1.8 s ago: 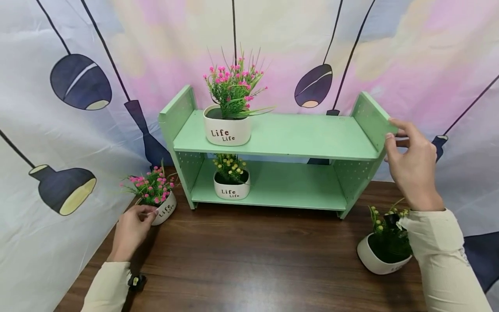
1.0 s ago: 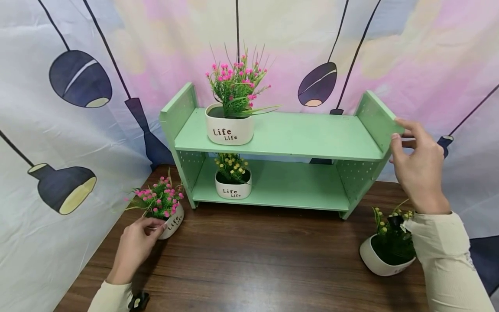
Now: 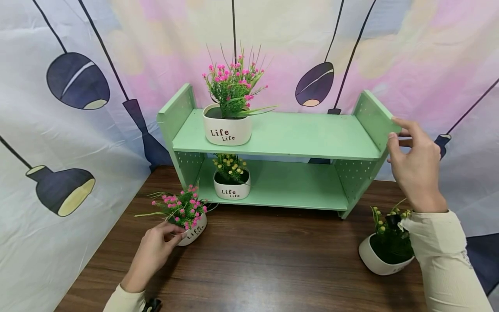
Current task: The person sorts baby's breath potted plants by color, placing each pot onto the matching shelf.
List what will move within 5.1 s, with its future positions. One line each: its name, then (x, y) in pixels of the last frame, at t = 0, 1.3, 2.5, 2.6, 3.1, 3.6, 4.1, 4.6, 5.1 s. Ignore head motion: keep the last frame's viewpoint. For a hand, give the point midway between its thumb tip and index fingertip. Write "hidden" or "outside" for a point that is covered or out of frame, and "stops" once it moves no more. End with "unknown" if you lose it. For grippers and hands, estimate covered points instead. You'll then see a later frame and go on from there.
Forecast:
pink baby's breath in white pot: (188, 223) (235, 222) (260, 226) (260, 225) (269, 225) (277, 223) (286, 218) (294, 212) (307, 197)
left hand: (178, 236) (216, 233) (240, 234) (240, 235) (251, 236) (260, 233) (268, 228) (274, 222) (286, 210)

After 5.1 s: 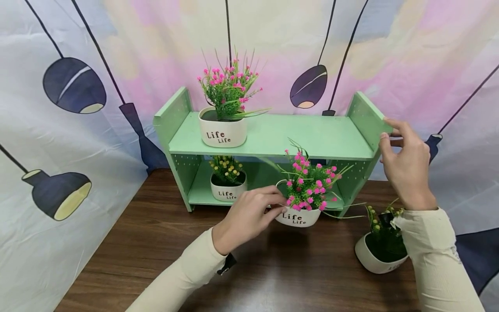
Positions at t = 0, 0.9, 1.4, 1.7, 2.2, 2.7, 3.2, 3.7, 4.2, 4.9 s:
pink baby's breath in white pot: (302, 197) (313, 170) (317, 158) (318, 141) (318, 124) (315, 116) (316, 115) stops
left hand: (282, 210) (291, 181) (294, 167) (295, 152) (296, 134) (297, 126) (298, 125) (301, 127) (303, 127) (256, 147)

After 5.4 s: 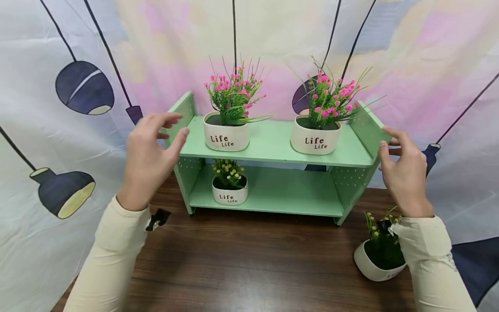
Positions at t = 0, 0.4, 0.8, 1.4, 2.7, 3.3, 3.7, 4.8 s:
yellow baby's breath in white pot: (382, 252) (382, 252) (382, 252) (382, 252) (382, 252) (382, 252) (383, 249) (373, 246)
left hand: (178, 123) (163, 119) stops
right hand: (378, 134) (379, 134) (378, 134) (383, 159) (440, 245) (413, 257) (408, 268) (372, 269)

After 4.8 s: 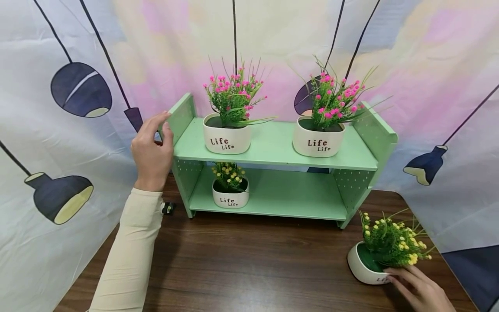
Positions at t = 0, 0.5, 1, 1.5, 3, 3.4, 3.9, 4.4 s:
yellow baby's breath in white pot: (380, 253) (379, 253) (370, 249) (357, 246) (315, 202) (311, 195) (307, 189) (307, 189)
right hand: (378, 275) (379, 277) (370, 278) (355, 272) (316, 227) (310, 216) (303, 206) (302, 203)

